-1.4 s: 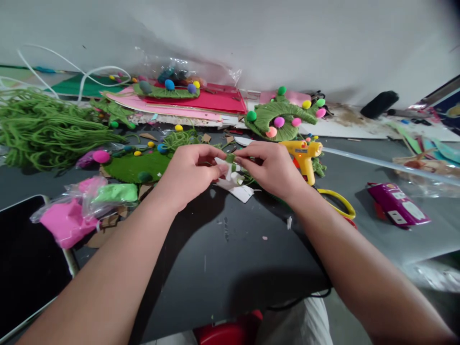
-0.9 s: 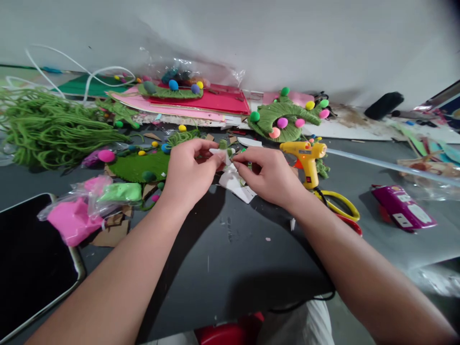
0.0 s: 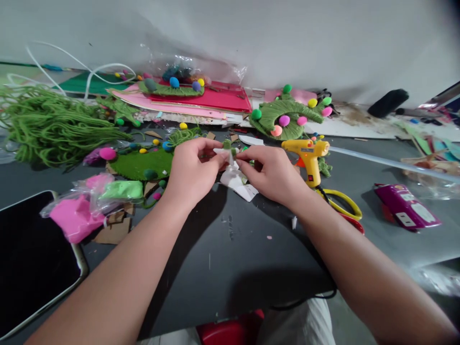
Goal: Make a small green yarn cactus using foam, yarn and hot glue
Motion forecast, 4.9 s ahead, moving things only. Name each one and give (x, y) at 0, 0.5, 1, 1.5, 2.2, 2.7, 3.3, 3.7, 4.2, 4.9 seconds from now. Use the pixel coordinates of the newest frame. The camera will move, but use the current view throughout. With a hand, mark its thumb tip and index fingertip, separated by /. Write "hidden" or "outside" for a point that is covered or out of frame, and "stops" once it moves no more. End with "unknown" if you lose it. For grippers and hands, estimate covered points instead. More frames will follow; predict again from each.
white foam star piece wrapped in green yarn: (228, 155) (234, 167) (228, 156) (228, 160) (231, 167) (227, 154) (232, 167) (228, 155) (231, 167) (227, 158)
left hand: (231, 154)/(225, 149) (234, 170)/(230, 166) (229, 157)/(225, 151) (230, 162)/(225, 158) (227, 169)/(229, 165) (228, 155)/(222, 150) (232, 171)/(230, 166) (232, 156)/(226, 152) (232, 170)/(229, 165) (228, 159)/(222, 154)
right hand: (241, 164)/(233, 166) (247, 162)/(243, 166) (243, 162)/(234, 169) (242, 165)/(237, 169) (243, 166)/(236, 168) (242, 163)/(234, 167) (246, 167)/(240, 173) (242, 164)/(237, 169) (244, 166)/(235, 169) (245, 165)/(239, 172)

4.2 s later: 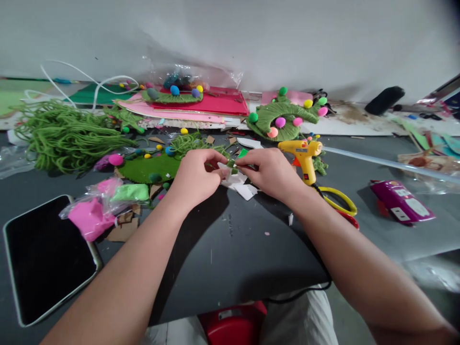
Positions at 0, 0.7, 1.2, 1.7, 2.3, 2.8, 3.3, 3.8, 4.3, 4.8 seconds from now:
white foam star piece wrapped in green yarn: (229, 169) (225, 161) (225, 158) (222, 158) (221, 156) (222, 153) (221, 151) (229, 157) (234, 161) (221, 152)
strand of green yarn: (234, 166) (233, 161) (233, 158) (230, 159) (232, 159) (229, 155) (228, 161) (237, 159) (237, 159) (225, 153)
left hand: (230, 171)/(228, 167) (227, 161)/(221, 157) (225, 161)/(221, 153) (223, 160)/(219, 153) (222, 158)/(217, 151) (226, 156)/(218, 148) (227, 154)/(216, 146) (231, 159)/(225, 151) (231, 167)/(232, 165) (225, 153)/(215, 147)
right hand: (242, 167)/(233, 171) (242, 166)/(237, 173) (241, 164)/(235, 169) (238, 165)/(232, 168) (243, 166)/(237, 167) (229, 159)/(231, 170) (232, 164)/(233, 174) (241, 165)/(235, 170) (241, 162)/(241, 167) (230, 160)/(228, 166)

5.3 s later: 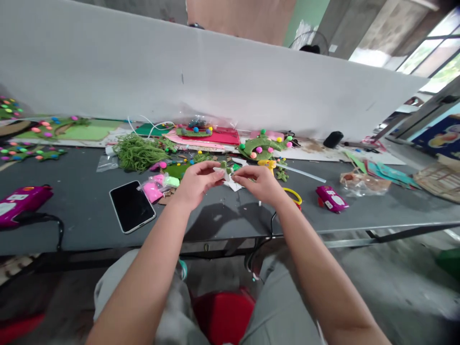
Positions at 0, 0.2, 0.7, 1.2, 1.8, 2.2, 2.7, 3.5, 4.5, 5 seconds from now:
white foam star piece wrapped in green yarn: (226, 172) (227, 184) (236, 202) (234, 192) (234, 196) (236, 200) (231, 192) (231, 194) (231, 194) (233, 206)
strand of green yarn: (231, 172) (233, 188) (239, 200) (239, 194) (239, 198) (239, 199) (235, 194) (235, 196) (235, 195) (237, 207)
left hand: (228, 172)/(221, 167) (226, 189)/(221, 184) (236, 204)/(234, 201) (236, 195)/(232, 191) (236, 198)/(232, 193) (237, 204)/(235, 201) (233, 194)/(227, 190) (233, 194)/(227, 192) (233, 194)/(227, 193) (237, 206)/(231, 203)
right hand: (233, 179)/(232, 182) (236, 190)/(236, 194) (240, 197)/(240, 200) (243, 200)/(239, 201) (241, 201)/(236, 202) (244, 199)/(243, 201) (240, 199)/(235, 200) (240, 201)/(236, 203) (239, 199)/(236, 201) (240, 208)/(236, 210)

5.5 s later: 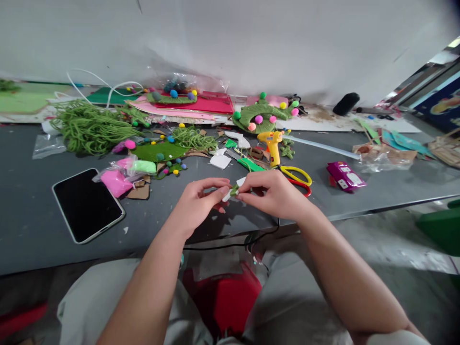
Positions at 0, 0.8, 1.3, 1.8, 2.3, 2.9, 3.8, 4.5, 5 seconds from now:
strand of green yarn: (235, 192) (234, 190) (231, 184) (231, 184) (234, 193) (231, 196) (231, 185) (234, 186) (231, 183)
left hand: (236, 188)/(232, 187) (236, 191)/(236, 188) (231, 184)/(230, 181) (230, 183)/(229, 180) (233, 190)/(232, 186) (233, 196)/(232, 186) (230, 184)/(228, 187) (229, 179)/(230, 187) (231, 187)/(230, 183)
right hand: (240, 195)/(240, 200) (234, 198)/(240, 200) (236, 184)/(234, 186) (238, 185)/(231, 186) (236, 198)/(235, 196) (237, 200)/(234, 192) (235, 193)/(234, 188) (237, 191)/(238, 186) (232, 191)/(232, 185)

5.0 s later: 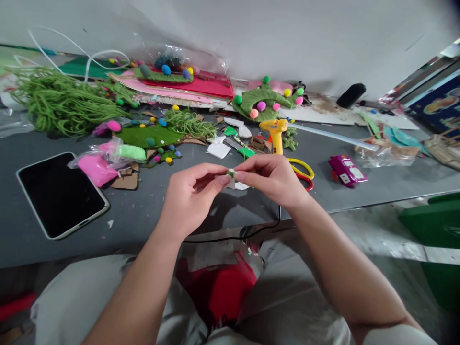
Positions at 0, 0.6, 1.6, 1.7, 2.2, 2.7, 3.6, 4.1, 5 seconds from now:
white foam star piece wrapped in green yarn: (231, 175) (236, 189) (232, 176) (231, 176) (239, 175) (237, 181) (228, 178) (228, 178) (215, 180)
strand of green yarn: (232, 173) (239, 188) (232, 172) (231, 171) (237, 166) (234, 174) (245, 188) (246, 189) (245, 185)
left hand: (231, 178)/(231, 174) (236, 183)/(231, 180) (229, 169)/(222, 172) (227, 168)/(223, 169) (221, 167)/(224, 161) (233, 180)/(230, 172) (240, 189)/(234, 171) (236, 180)/(232, 173) (219, 175)/(217, 180)
right hand: (233, 183)/(233, 176) (239, 187)/(239, 182) (234, 175)/(236, 170) (236, 173)/(239, 171) (245, 164)/(251, 172) (241, 171)/(248, 176) (236, 179)/(238, 177) (231, 179)/(230, 177) (271, 155)/(269, 155)

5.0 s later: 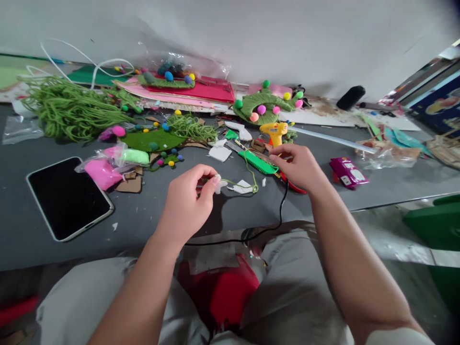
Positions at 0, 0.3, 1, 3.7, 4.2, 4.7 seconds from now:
white foam star piece wrapped in green yarn: (217, 183) (215, 183) (214, 183) (199, 175) (191, 179) (192, 179)
strand of green yarn: (246, 188) (248, 187) (248, 189) (236, 195) (232, 197) (232, 198)
scissors with red and yellow handles: (291, 178) (294, 175) (298, 178) hidden (257, 194) hidden
left hand: (220, 178)/(219, 183) (218, 178)/(216, 181) (216, 179)/(214, 182) (200, 169)/(199, 171) (193, 178)/(194, 180) (192, 177)/(193, 180)
right hand: (272, 158)/(269, 157) (294, 176)/(293, 171) (304, 187)/(305, 179) unknown

